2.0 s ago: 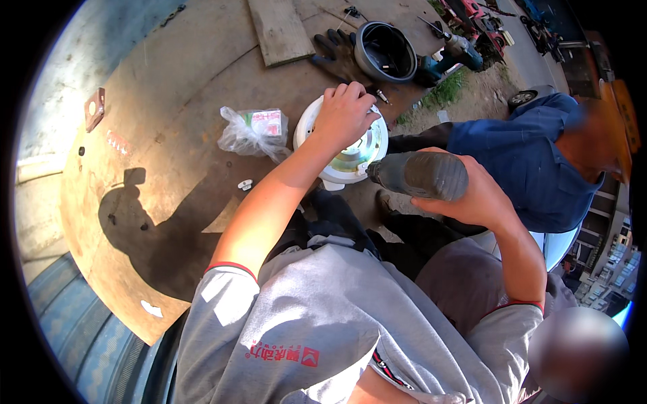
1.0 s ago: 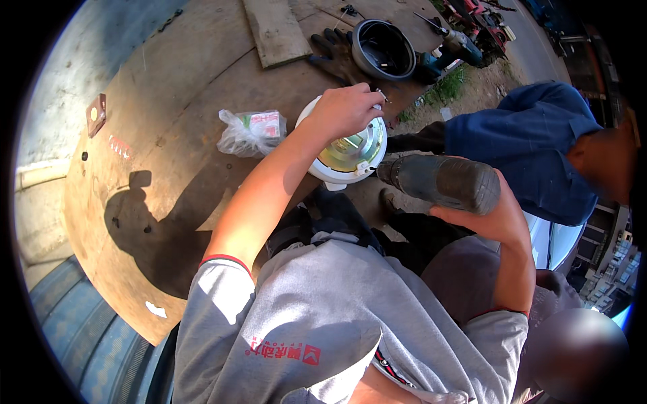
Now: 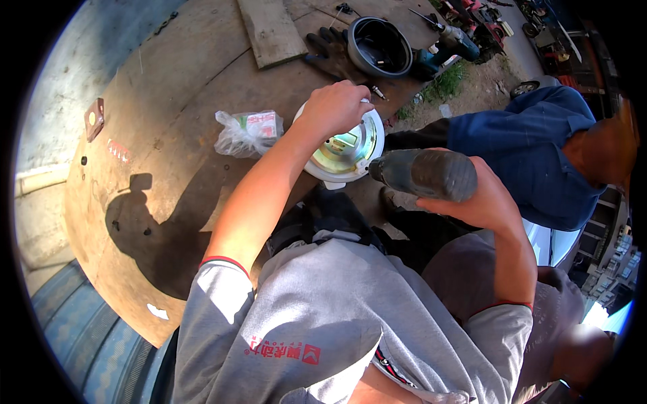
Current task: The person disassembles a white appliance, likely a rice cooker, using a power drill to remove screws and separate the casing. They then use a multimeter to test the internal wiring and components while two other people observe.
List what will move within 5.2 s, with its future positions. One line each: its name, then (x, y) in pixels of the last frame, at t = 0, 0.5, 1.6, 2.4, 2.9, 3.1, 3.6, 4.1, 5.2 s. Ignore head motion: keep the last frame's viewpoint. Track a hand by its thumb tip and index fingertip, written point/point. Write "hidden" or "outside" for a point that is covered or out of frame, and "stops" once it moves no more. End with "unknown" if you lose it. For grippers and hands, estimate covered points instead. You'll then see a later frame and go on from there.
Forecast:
blue-grey cordless drill: (425, 174) (421, 178) (434, 196) (439, 204) (438, 195) (438, 195) (438, 203) (435, 205) (438, 194)
round gold metal base plate: (341, 147) (326, 148) (307, 133) (305, 117) (287, 111) (280, 114) (272, 120) (271, 126) (278, 123)
left hand: (366, 106)/(361, 100) (345, 107)/(340, 102) (314, 108)/(316, 102) (269, 86)/(272, 87) (237, 105)/(239, 110) (230, 115)/(233, 119) (228, 135)/(233, 143) (235, 148)/(238, 156) (236, 146)/(244, 155)
right hand: (425, 202)/(423, 159) (426, 208)/(421, 162) (427, 225)/(430, 179) (424, 226)/(433, 207) (425, 217)/(433, 197) (426, 216)/(433, 196) (428, 221)/(433, 204) (426, 223)/(429, 207) (434, 217)/(431, 201)

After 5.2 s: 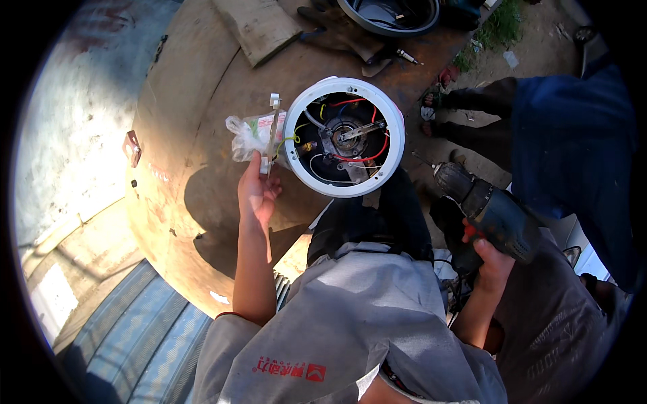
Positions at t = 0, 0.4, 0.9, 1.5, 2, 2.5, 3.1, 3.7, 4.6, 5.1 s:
blue-grey cordless drill: (487, 212) (355, 255) (237, 231) (231, 217) (228, 219) (228, 219) (228, 219) (228, 219) (228, 219) hidden
left hand: (254, 154)/(268, 158) (243, 216)/(253, 203) (272, 259)/(264, 249) (256, 238)/(243, 239) (270, 249)/(261, 244) (285, 246)/(279, 239) (296, 244)/(282, 226) (259, 311)/(276, 261) (359, 332)/(362, 327) (315, 353)/(316, 349)
right hand: (478, 242)/(481, 214) (353, 281)/(358, 222) (265, 269)/(263, 246) (388, 236)/(389, 224) (419, 212)/(422, 203) (417, 214)/(420, 219) (401, 220)/(405, 204) (298, 315)/(264, 290) (291, 361)/(298, 362) (283, 373)/(286, 371)

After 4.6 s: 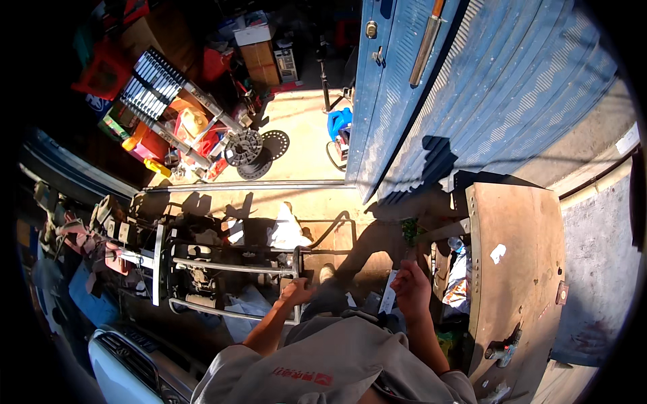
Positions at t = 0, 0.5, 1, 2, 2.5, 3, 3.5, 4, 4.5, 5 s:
grey plastic case: hidden hidden hidden hidden (377, 66) (353, 73) (378, 56) hidden hidden hidden
blue multimeter: hidden hidden hidden hidden hidden hidden (402, 29) outside (338, 5) (336, 14)
left hand: (317, 288)/(307, 280) (325, 190)/(321, 186) (351, 92)/(351, 91) (404, 69)/(420, 60) (382, 56)/(402, 54) (400, 87)/(412, 76) (383, 36)/(401, 20) (331, 6)/outside (320, 14)/outside (311, 10)/(347, 10)
right hand: (419, 264)/(405, 264) (376, 160)/(371, 165) (330, 106)/(335, 109) (325, 72)/(328, 79) (386, 64)/(385, 76) (345, 67)/(359, 84) (385, 54)/(390, 63) (421, 66)/(425, 73) (418, 72)/(424, 79) (298, 26)/(315, 29)

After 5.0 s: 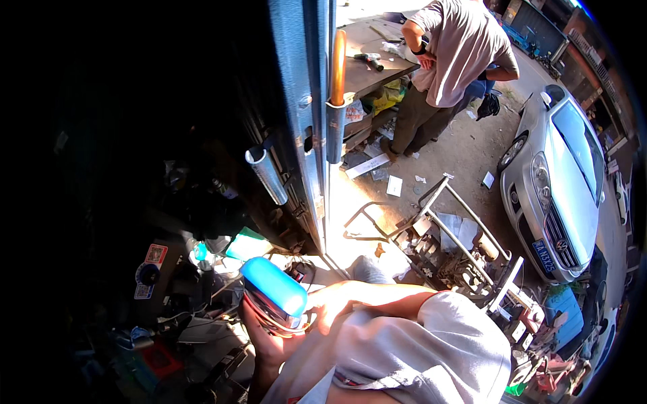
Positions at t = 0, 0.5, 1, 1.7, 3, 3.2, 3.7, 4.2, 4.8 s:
blue multimeter: (274, 293) (411, 203) (447, 171) (438, 132) (504, 141) (504, 142) (464, 115) (422, 83) (393, 77)
yellow test probe with red tip: hidden (466, 227) (539, 206) (533, 239) (502, 145) (501, 148) (469, 126) (436, 94) (444, 79)
yellow test probe with black tip: hidden hidden hidden hidden (502, 144) (501, 147) (467, 124) (435, 94) (444, 77)
left hand: (295, 326)/(246, 290) (395, 238)/(400, 189) (430, 189)/(445, 154) (421, 123)/(442, 121) (495, 141)/(502, 132) (491, 141)/(498, 129) (457, 122)/(451, 116) (428, 92)/(422, 88) (402, 80)/(394, 84)
right hand: (316, 333)/(286, 326) (457, 224)/(450, 237) (537, 195)/(531, 202) (548, 235)/(544, 228) (503, 138)/(500, 142) (501, 141)/(499, 145) (466, 117)/(465, 120) (429, 84)/(426, 87) (451, 72)/(447, 72)

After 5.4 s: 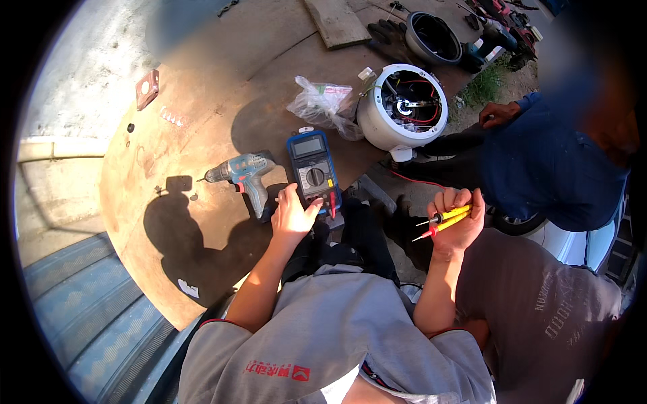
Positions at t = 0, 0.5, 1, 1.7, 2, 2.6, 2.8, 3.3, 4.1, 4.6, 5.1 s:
blue multimeter: (313, 170) (310, 169) (307, 171) (308, 168) (308, 169) (310, 169) (309, 170) (310, 170) (312, 171) (312, 169) (322, 153)
yellow test probe with red tip: (446, 224) (501, 189) (553, 200) (525, 243) (543, 250) (514, 186) (541, 219) (515, 171) (505, 161) (500, 156) (418, 164)
yellow test probe with black tip: (449, 214) (510, 182) (553, 191) (530, 235) (549, 243) (520, 180) (549, 214) (521, 167) (512, 158) (505, 149) (405, 167)
left hand: (319, 202)/(296, 187) (317, 185)/(308, 175) (310, 185)/(301, 175) (312, 183)/(303, 172) (317, 183)/(310, 171) (314, 183)/(304, 172) (313, 185)/(303, 174) (313, 185)/(305, 175) (317, 186)/(311, 174) (314, 186)/(315, 175) (397, 191)/(387, 170)
right hand: (481, 191)/(463, 209) (558, 203)/(529, 183) (576, 219)/(601, 183) (545, 260)/(566, 216) (562, 292)/(597, 247) (553, 195)/(563, 158) (583, 257)/(608, 216) (555, 181)/(560, 144) (551, 163)/(552, 128) (542, 159)/(517, 135) (399, 161)/(392, 173)

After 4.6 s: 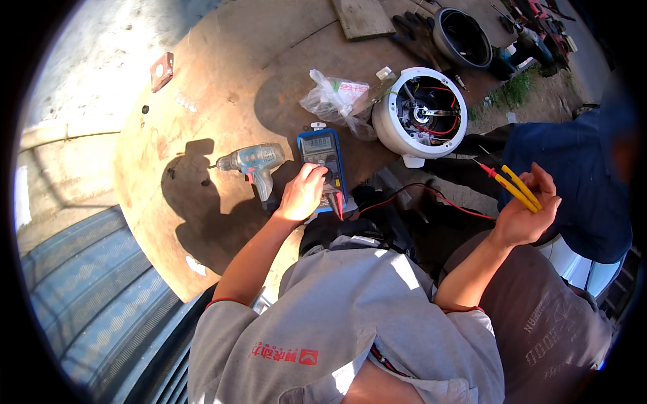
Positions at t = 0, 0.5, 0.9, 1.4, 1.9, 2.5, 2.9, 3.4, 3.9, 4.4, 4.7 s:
yellow test probe with red tip: (512, 189) (425, 185) (478, 230) (476, 121) (467, 110) (457, 91) (452, 90) stops
yellow test probe with black tip: (519, 183) (412, 185) (363, 187) (415, 152) (415, 149) (416, 150) (418, 151) (424, 155) (425, 157) (416, 152) (414, 152)
left hand: (322, 182)/(325, 172) (399, 206)/(393, 184) (368, 184)/(370, 171) (424, 144)/(422, 129) (422, 139)/(417, 128) (422, 136)/(415, 130) (421, 136)/(416, 130) (424, 136)/(418, 133) (422, 138)/(417, 135) stops
right hand: (554, 203)/(535, 171) (406, 180)/(398, 189) (501, 218)/(479, 223) (475, 116)/(471, 113) (461, 103)/(458, 101) (447, 84)/(444, 83) (440, 85)/(439, 84) (442, 85)/(440, 84) (441, 85)/(440, 85) stops

